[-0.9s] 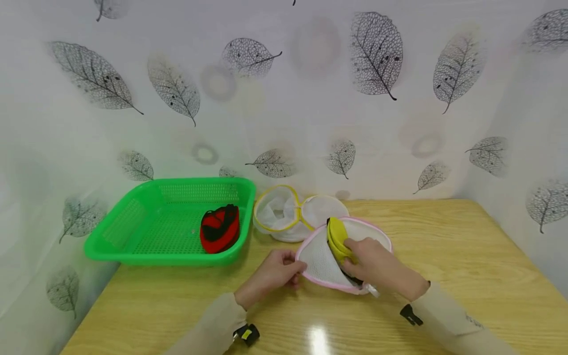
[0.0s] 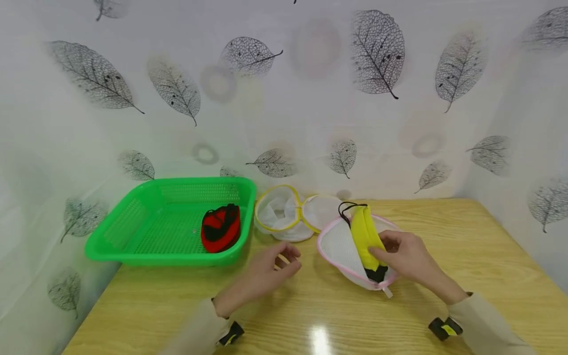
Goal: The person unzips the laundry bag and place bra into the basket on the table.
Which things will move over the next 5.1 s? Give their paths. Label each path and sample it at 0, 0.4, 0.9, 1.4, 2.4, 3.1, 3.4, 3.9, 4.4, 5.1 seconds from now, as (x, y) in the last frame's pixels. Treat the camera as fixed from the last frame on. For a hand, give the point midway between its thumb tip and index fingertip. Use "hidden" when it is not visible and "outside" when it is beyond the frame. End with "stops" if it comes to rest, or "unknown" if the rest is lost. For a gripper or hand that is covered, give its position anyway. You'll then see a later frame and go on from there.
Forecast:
yellow bra with black straps: (366, 240) (386, 234) (399, 229) (406, 214) (388, 198) (353, 190) (339, 191) (313, 187) (288, 182) (248, 172)
white mesh laundry bag with pink trim: (353, 254) (376, 250) (385, 248) (393, 250) (400, 235) stops
left hand: (298, 263) (225, 254) (194, 259) stops
right hand: (370, 249) (391, 244) (407, 235) (417, 224) (400, 212) (366, 203) (353, 203) (326, 196) (298, 191) (258, 181)

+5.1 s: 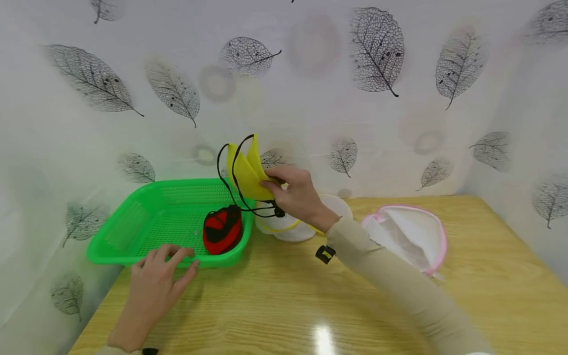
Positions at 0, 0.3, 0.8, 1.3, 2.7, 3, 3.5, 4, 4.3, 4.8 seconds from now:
yellow bra with black straps: (248, 173) (238, 171) (217, 175) (206, 169) (204, 226) (204, 226) (202, 225) stops
right hand: (259, 181) (248, 181) (227, 183) (214, 178) (217, 232) (220, 234) (225, 236) (216, 241) (226, 235) (283, 233)

